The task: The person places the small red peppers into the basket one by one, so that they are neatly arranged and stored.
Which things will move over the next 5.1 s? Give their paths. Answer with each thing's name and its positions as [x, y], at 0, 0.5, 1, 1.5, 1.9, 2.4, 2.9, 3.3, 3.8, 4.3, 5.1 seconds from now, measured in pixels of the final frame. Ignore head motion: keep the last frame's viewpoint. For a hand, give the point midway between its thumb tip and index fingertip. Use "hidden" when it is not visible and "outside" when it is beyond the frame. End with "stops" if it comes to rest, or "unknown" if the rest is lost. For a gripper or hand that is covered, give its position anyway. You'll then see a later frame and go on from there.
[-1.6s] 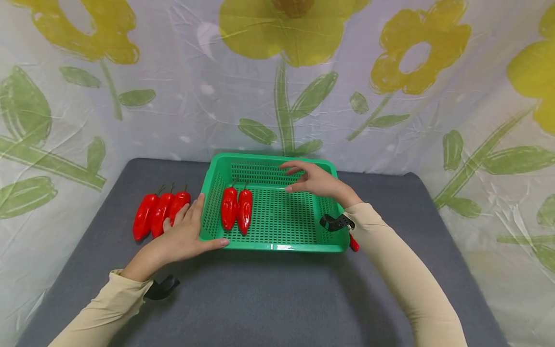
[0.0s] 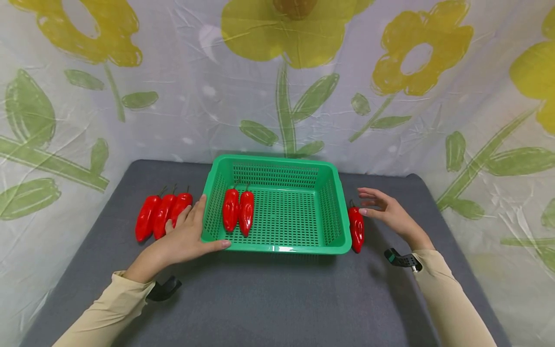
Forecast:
small red pepper: [357, 228] [357, 228] [357, 228] [356, 228] [356, 229] [355, 229] [356, 228] [357, 228] [357, 225] [360, 216] [359, 200]
right hand: [353, 200] [354, 210] [351, 214] [349, 216] [348, 216] [348, 216] [346, 215] [346, 214] [348, 211] [353, 202] [352, 185]

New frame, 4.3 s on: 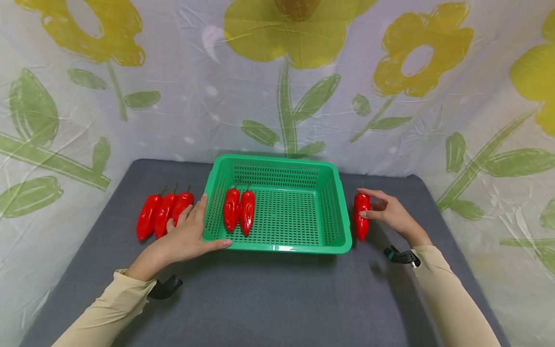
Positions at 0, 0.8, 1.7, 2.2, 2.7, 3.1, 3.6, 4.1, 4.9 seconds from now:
small red pepper: [362, 215] [361, 200] [334, 194] [321, 195] [311, 197] [305, 197] [295, 202] [293, 199] [283, 198]
right hand: [353, 202] [353, 185] [325, 180] [312, 181] [302, 183] [296, 184] [287, 187] [284, 185] [274, 185]

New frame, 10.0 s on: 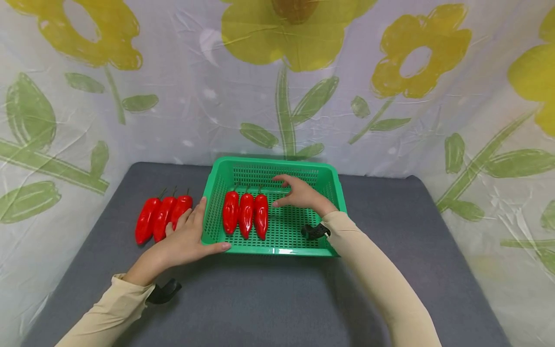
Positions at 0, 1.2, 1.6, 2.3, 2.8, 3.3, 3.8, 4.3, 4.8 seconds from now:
right hand: [268, 191] [326, 201] [331, 219] [331, 225] stops

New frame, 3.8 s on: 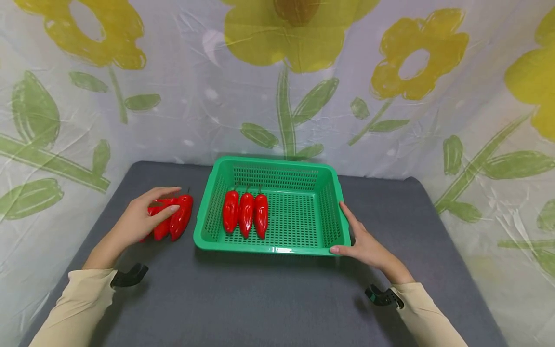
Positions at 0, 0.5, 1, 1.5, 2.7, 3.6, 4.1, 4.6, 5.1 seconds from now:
small red pepper: [151, 212] [151, 212] [151, 212] [147, 218] [146, 218] [144, 211] [154, 196] [176, 185] [207, 182]
left hand: [177, 199] [150, 199] [148, 204] [150, 205] [148, 203] [144, 193] [153, 179] [177, 167] [209, 164]

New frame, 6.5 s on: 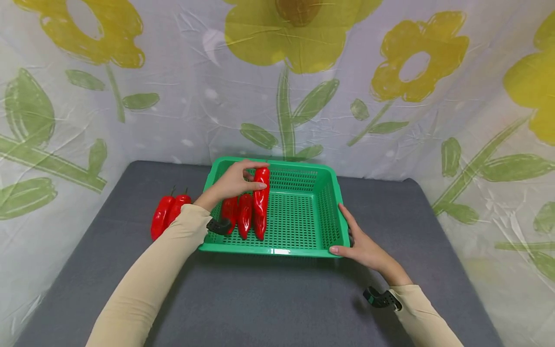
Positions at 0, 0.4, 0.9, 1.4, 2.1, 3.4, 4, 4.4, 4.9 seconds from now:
small red pepper: [261, 190] [266, 195] [273, 200] [279, 204] [278, 211] [275, 217] stops
left hand: [262, 175] [266, 180] [272, 185] [279, 190] [279, 198] [277, 203] stops

